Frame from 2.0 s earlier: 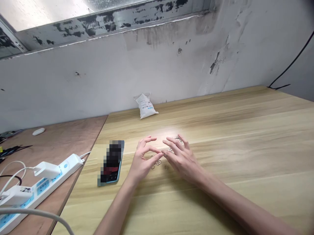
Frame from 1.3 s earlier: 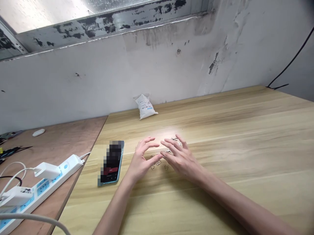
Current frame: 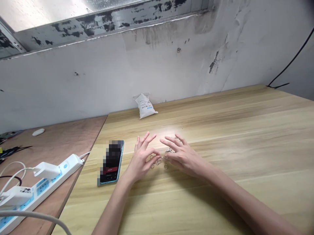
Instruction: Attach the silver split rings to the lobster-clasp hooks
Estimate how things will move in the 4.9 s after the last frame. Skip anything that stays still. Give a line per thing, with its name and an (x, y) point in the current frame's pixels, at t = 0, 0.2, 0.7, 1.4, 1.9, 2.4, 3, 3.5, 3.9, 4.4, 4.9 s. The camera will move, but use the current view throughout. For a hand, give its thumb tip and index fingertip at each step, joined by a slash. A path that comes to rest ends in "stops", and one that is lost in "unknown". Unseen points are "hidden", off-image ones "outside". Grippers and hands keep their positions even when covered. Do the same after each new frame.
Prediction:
silver split ring: (166, 166) (166, 166) (166, 166) (166, 166) (166, 166) (166, 166) (168, 167) (146, 179) (127, 189) (125, 190) (128, 193)
left hand: (158, 155)/(159, 157) (158, 154)/(159, 156) (158, 154)/(159, 155) (159, 157)/(162, 158) (154, 152)/(154, 153) (151, 155)/(152, 158) (167, 165)/(166, 167) (168, 165)/(167, 167) (153, 156)/(153, 155) (120, 194)/(122, 194) (123, 192)/(125, 196)
right hand: (168, 158)/(162, 157) (168, 159)/(167, 161) (168, 155)/(165, 162) (169, 154)/(166, 160) (168, 154)/(167, 161) (175, 148)/(174, 149) (175, 149)/(175, 151) (173, 147)/(173, 151) (173, 148)/(173, 151) (168, 154)/(169, 156) (170, 153)/(170, 156)

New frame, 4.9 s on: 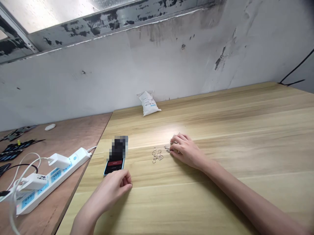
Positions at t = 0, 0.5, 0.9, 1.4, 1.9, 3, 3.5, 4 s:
silver split ring: (132, 184) (154, 164) (165, 149) (166, 149) (165, 149) hidden hidden (162, 148)
left hand: (127, 184)/(128, 187) (151, 164)/(152, 166) (165, 150)/(167, 151) (168, 150)/(168, 151) (167, 150)/(163, 150) (162, 153)/(163, 153) (163, 151)/(163, 154) (161, 150)/(163, 152)
right hand: (172, 150)/(172, 152) (172, 154)/(175, 158) (169, 149)/(170, 151) (170, 148)/(171, 150) (171, 149)/(168, 151) (173, 145)/(171, 148) stops

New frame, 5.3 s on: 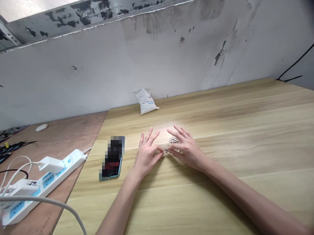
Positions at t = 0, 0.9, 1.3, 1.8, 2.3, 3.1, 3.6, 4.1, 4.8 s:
silver lobster-clasp hook: (167, 149) hidden hidden hidden hidden (166, 146) (165, 148) (144, 139) (152, 143)
left hand: (163, 151)/(162, 154) (164, 150)/(165, 151) (167, 150)/(168, 151) (165, 148)/(165, 150) (165, 148)/(166, 150) (164, 148)/(163, 147) (160, 148)/(161, 149) (144, 139)/(143, 141) (153, 149)/(154, 151)
right hand: (170, 149)/(170, 150) (168, 148)/(166, 143) (167, 148)/(166, 147) (167, 148)/(165, 144) (167, 149)/(166, 149) (169, 147)/(165, 148) (170, 148)/(167, 150) (176, 140)/(176, 142) (166, 153)/(167, 156)

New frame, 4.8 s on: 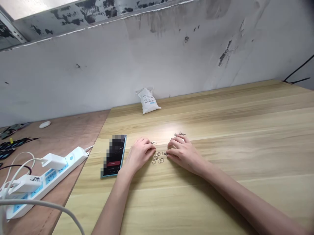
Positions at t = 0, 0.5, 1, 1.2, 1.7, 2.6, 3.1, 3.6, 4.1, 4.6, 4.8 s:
silver lobster-clasp hook: (166, 153) (167, 155) (167, 155) (166, 154) (167, 153) (168, 146) stops
silver split ring: (155, 149) (157, 149) (160, 148) (161, 150) (163, 147) stops
left hand: (155, 149)/(156, 151) (154, 148)/(154, 151) (158, 148)/(159, 150) (160, 149)/(162, 151) (162, 147)/(165, 147) (161, 147)/(162, 149) stops
right hand: (167, 153)/(169, 156) (169, 153)/(171, 156) (169, 152)/(170, 156) (169, 153)/(169, 156) (170, 152)/(170, 155) (172, 146)/(171, 148) stops

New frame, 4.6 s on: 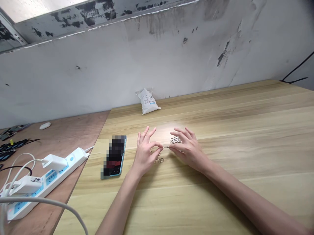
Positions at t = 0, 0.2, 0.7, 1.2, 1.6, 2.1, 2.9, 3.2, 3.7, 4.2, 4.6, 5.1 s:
silver split ring: (163, 147) (163, 147) (163, 146) (163, 146) (163, 147) (163, 146) (164, 147) (165, 148) stops
left hand: (160, 147)/(162, 149) (160, 147)/(162, 149) (160, 146)/(162, 148) (160, 147)/(162, 148) (160, 147)/(162, 148) (161, 146)/(163, 148) (161, 147)/(164, 149) (163, 149)/(165, 151) (166, 148)/(167, 148) (165, 151)/(168, 151) (168, 152)/(168, 149) (164, 150)/(166, 151)

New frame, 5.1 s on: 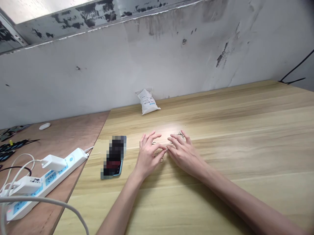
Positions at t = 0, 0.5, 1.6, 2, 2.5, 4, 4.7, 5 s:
silver lobster-clasp hook: hidden (167, 147) (168, 146) (166, 148) (167, 146) (151, 139) stops
silver split ring: (166, 149) (165, 148) (165, 147) (164, 148) (163, 146) hidden (150, 144) (150, 144)
left hand: (164, 150)/(165, 151) (163, 149)/(164, 149) (163, 151)/(165, 148) (163, 148)/(163, 150) (160, 146)/(162, 147) (151, 140)/(152, 141) (150, 151)/(153, 151) (151, 150)/(152, 152)
right hand: (171, 149)/(169, 150) (172, 146)/(171, 148) (174, 145)/(170, 147) (171, 147)/(168, 148) (173, 145)/(168, 146) (169, 152)/(168, 153) (175, 143)/(174, 145) (175, 141)/(175, 144)

